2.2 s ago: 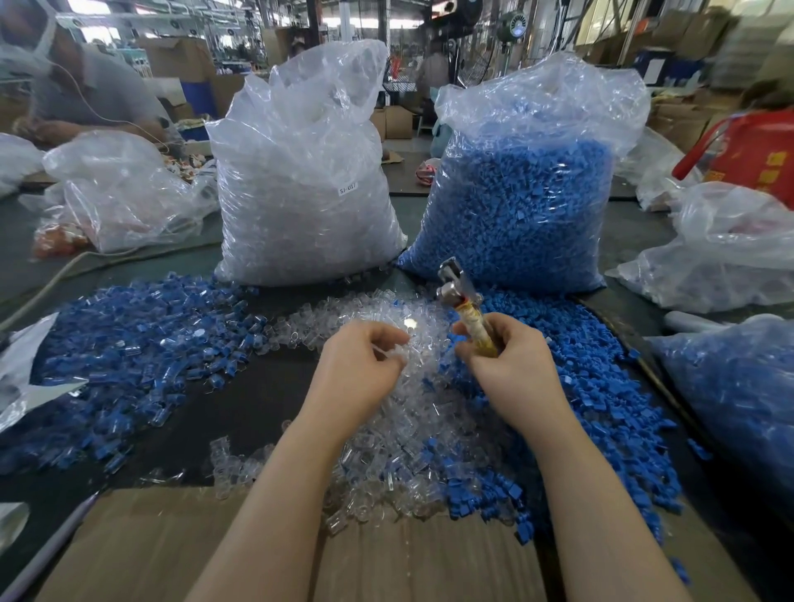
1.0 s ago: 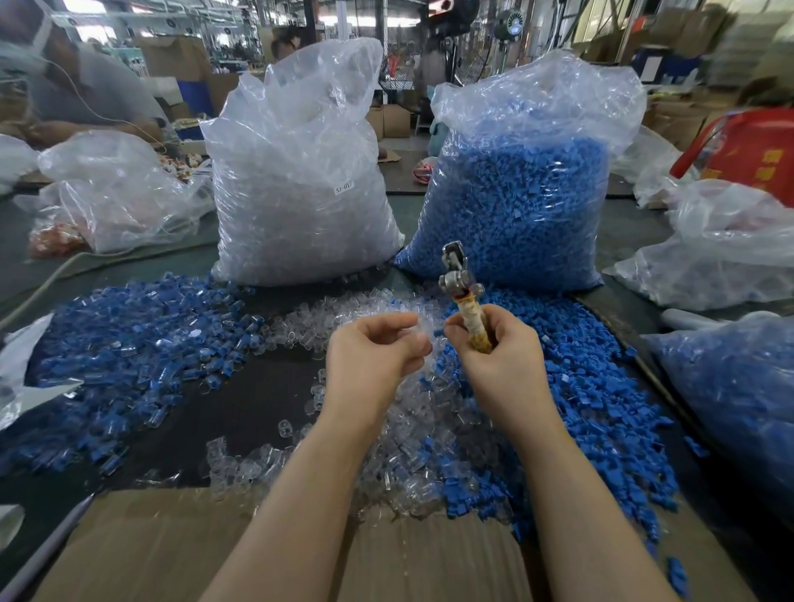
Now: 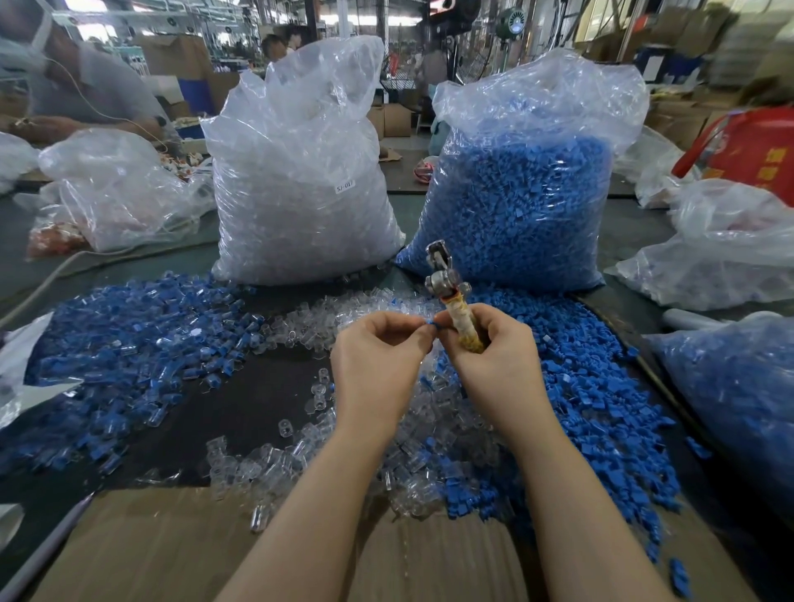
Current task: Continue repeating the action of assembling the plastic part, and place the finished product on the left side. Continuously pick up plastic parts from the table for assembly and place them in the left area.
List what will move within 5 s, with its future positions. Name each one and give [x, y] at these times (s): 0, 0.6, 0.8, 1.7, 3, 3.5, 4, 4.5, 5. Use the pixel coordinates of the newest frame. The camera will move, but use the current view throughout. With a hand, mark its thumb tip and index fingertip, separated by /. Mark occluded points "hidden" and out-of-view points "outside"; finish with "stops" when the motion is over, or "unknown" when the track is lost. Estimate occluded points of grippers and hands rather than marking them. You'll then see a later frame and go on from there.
metal pliers with yellow taped handle: [454, 300] [453, 300] [460, 296] [458, 328] [447, 330] [493, 322] [466, 325] [443, 336] [452, 328]
small clear plastic shell: [423, 324] [425, 321] [429, 321] [406, 309] [406, 310] hidden hidden hidden hidden
small blue plastic insert: [431, 321] [432, 319] [436, 320] [411, 305] [408, 305] hidden hidden hidden hidden
left hand: [431, 329]/[428, 325] [425, 330]/[426, 325] [428, 327]/[429, 324] [406, 314]/[404, 309] [401, 313]/[399, 308] [189, 367]/[192, 358] [386, 345]/[394, 340] [429, 374]/[438, 369] [424, 352]/[433, 357]
right hand: [440, 330]/[437, 329] [436, 325]/[442, 332] [441, 323]/[447, 335] [451, 369]/[456, 360] [457, 366]/[448, 359] [493, 342]/[500, 347] [464, 350]/[478, 363] [446, 365]/[464, 373] [442, 357]/[454, 369]

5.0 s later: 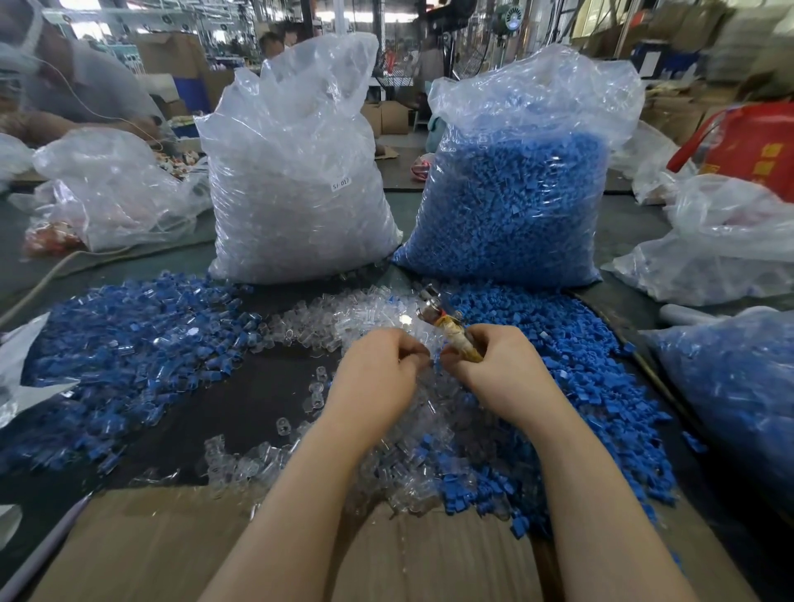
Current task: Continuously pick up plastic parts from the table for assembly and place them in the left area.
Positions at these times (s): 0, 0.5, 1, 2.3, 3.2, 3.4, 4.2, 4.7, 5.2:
metal pliers with yellow taped handle: [449, 325] [454, 305] [464, 303] [476, 292] [461, 295] [457, 295] [459, 312] [451, 326] [448, 327]
small clear plastic shell: hidden hidden hidden [423, 330] [427, 316] [428, 320] [411, 307] stops
small blue plastic insert: hidden [431, 338] hidden [436, 324] [434, 315] [435, 318] [416, 302] [414, 299] [411, 297]
left hand: [422, 349]/[431, 354] [429, 346]/[419, 339] [424, 378]/[426, 374] [430, 343]/[430, 318] [433, 322]/[430, 311] [431, 324]/[434, 309] [415, 313]/[411, 303] [411, 310]/[409, 300] [405, 308]/[406, 298]
right hand: [440, 354]/[452, 365] [432, 337]/[442, 339] [439, 333]/[453, 337] [442, 325]/[449, 331] [438, 317]/[456, 329] [437, 319]/[450, 331] [444, 346]/[443, 346] [437, 363]/[437, 354] [457, 370]/[441, 367]

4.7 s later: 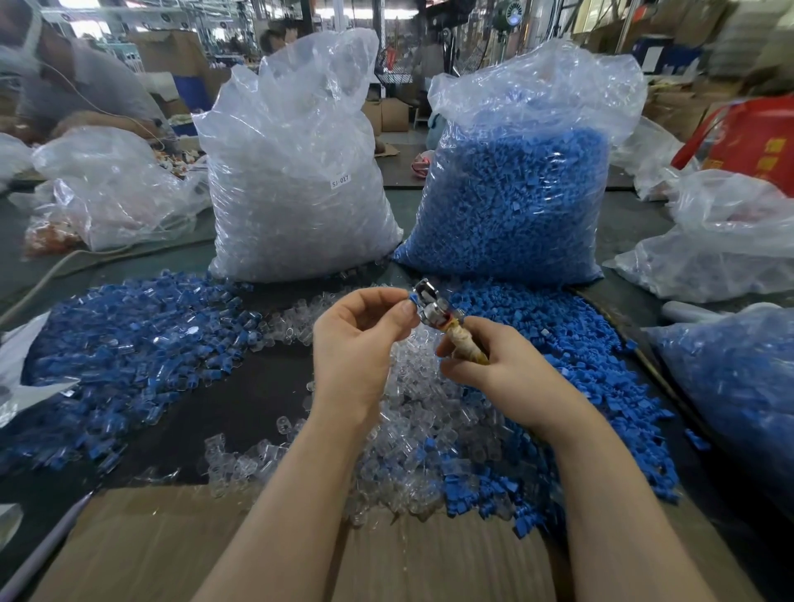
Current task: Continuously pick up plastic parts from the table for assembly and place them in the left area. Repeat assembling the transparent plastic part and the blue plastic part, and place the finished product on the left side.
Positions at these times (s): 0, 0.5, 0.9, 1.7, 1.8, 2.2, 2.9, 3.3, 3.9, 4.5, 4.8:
metal pliers with yellow taped handle: [452, 325] [448, 327] [456, 318] [469, 321] [467, 322] [487, 322] [490, 323] [446, 319] [526, 335] [498, 336] [481, 304]
small clear plastic shell: hidden hidden hidden hidden hidden hidden [400, 362] [428, 354] [409, 332] [409, 329] [408, 321]
left hand: [411, 309]/[409, 299] [405, 307]/[406, 297] [352, 317]/[349, 308] [311, 386]/[331, 373] [318, 393]/[338, 379] [342, 364]/[347, 359] [416, 373]/[407, 362] [451, 364]/[436, 355] [410, 349]/[412, 337] [412, 340]/[408, 336] [412, 330]/[406, 326]
right hand: [438, 363]/[438, 354] [458, 370]/[441, 366] [457, 349]/[453, 349] [465, 345]/[473, 354] [466, 347]/[473, 355] [490, 345]/[499, 357] [490, 345]/[502, 357] [444, 353]/[450, 355] [530, 367]/[551, 365] [496, 363]/[515, 364] [452, 339]/[469, 335]

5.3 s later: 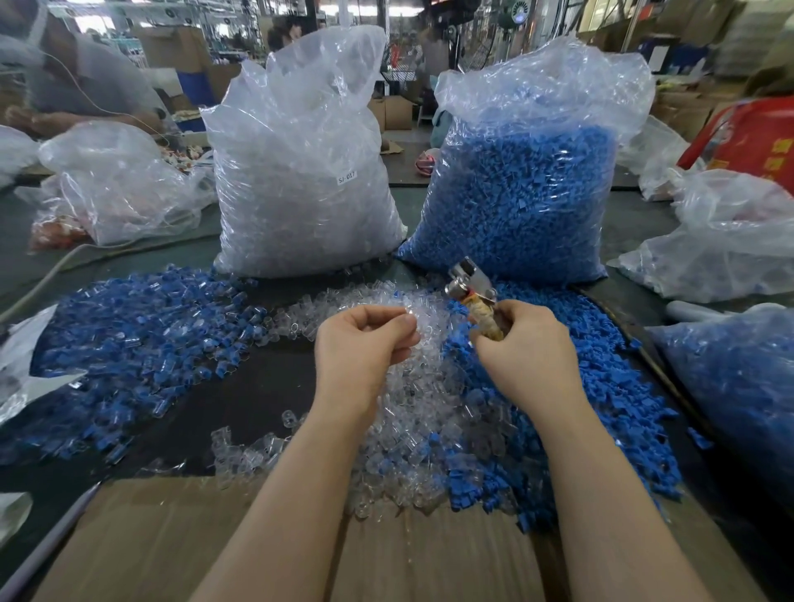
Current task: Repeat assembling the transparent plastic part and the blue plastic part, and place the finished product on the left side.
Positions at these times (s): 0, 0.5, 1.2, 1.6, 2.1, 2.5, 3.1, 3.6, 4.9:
metal pliers with yellow taped handle: [475, 302] [532, 340] [459, 298] [472, 282] [464, 282] [457, 282] [463, 302] [446, 316] [493, 312]
small clear plastic shell: [411, 314] [412, 315] [428, 309] [419, 301] [423, 302] [429, 305] [405, 294] [408, 293] hidden
small blue plastic insert: hidden hidden hidden hidden [432, 300] [436, 303] [410, 290] [411, 288] hidden
left hand: [412, 320]/[408, 316] [414, 322]/[408, 318] [430, 315]/[423, 312] [421, 307]/[414, 302] [425, 309]/[424, 299] [433, 312]/[435, 301] [408, 298]/[404, 291] [407, 297]/[405, 292] [259, 340]/[259, 320]
right hand: [474, 326]/[482, 335] [544, 370]/[559, 375] [444, 326]/[454, 326] [441, 305]/[449, 314] [440, 305]/[447, 308] [444, 311]/[444, 306] [451, 338]/[445, 333] [439, 351]/[434, 344] [493, 335]/[498, 343]

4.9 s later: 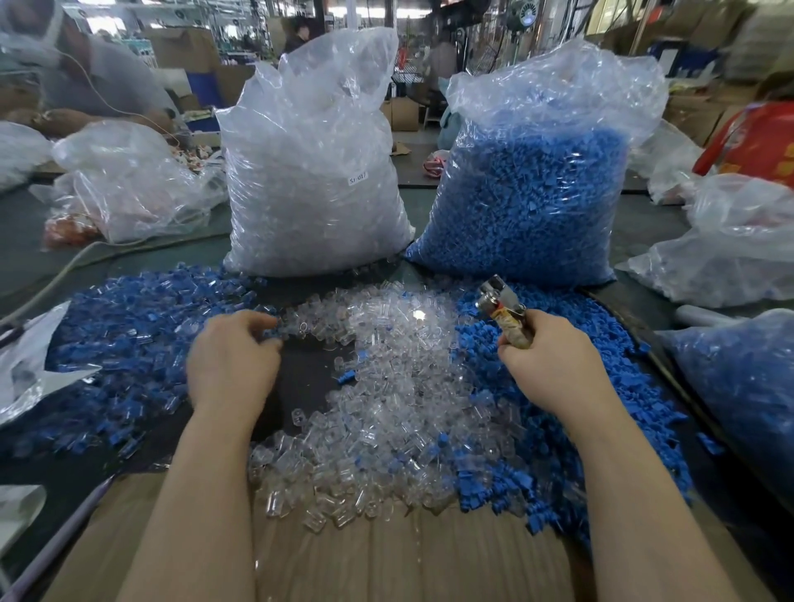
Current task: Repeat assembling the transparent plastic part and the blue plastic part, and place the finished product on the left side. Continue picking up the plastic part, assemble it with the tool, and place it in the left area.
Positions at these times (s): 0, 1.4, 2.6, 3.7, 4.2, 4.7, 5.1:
metal pliers with yellow taped handle: [504, 314] [529, 345] [486, 283] [468, 284] [468, 316] [463, 320] [460, 320]
small clear plastic shell: hidden [386, 329] [428, 309] [435, 304] [424, 296] stops
small blue plastic insert: hidden hidden hidden [443, 301] [429, 291] stops
left hand: [270, 338]/[270, 319] [391, 344]/[389, 325] [432, 323]/[426, 307] [444, 309]/[441, 300] [425, 301]/[424, 291] stops
right hand: [504, 337]/[509, 345] [539, 377]/[552, 379] [452, 309]/[464, 304] [453, 312]/[454, 306] [456, 351]/[457, 344] [459, 353]/[455, 350] [466, 351]/[455, 350]

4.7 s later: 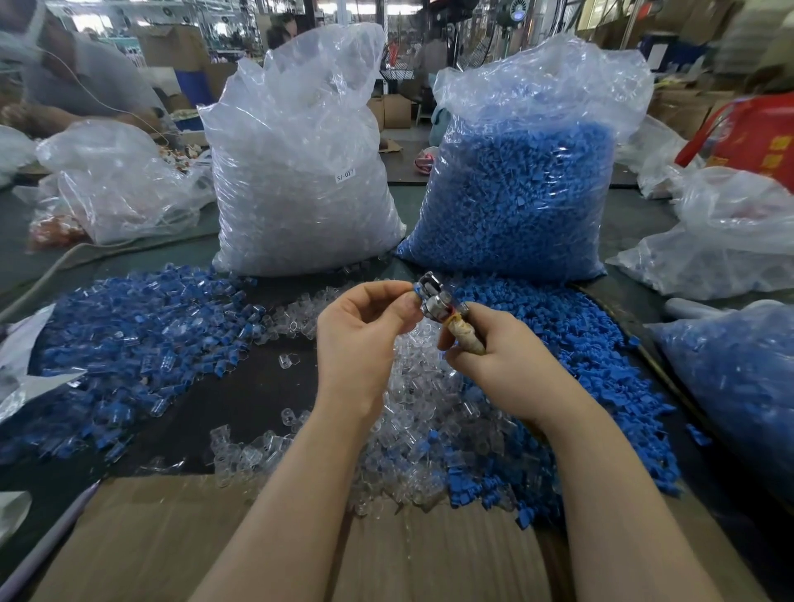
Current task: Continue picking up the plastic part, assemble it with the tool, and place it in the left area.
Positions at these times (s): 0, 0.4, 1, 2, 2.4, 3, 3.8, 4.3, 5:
metal pliers with yellow taped handle: [450, 317] [448, 317] [523, 331] [517, 319] [509, 336] [498, 337] [487, 292] [464, 288] [460, 285]
small clear plastic shell: hidden hidden hidden [337, 335] [412, 326] [418, 324] [426, 324] [428, 314] [424, 305]
left hand: [413, 298]/[414, 291] [411, 299]/[411, 290] [206, 339]/[210, 332] [333, 331]/[329, 333] [413, 338]/[409, 333] [417, 334]/[417, 329] [427, 329]/[420, 326] [431, 319]/[429, 316] [430, 312]/[426, 310]
right hand: [448, 349]/[443, 346] [454, 348]/[443, 346] [528, 362]/[544, 362] [520, 342]/[533, 350] [513, 363]/[531, 361] [507, 361]/[520, 366] [467, 310]/[474, 326] [441, 303]/[451, 314] [441, 308]/[445, 319]

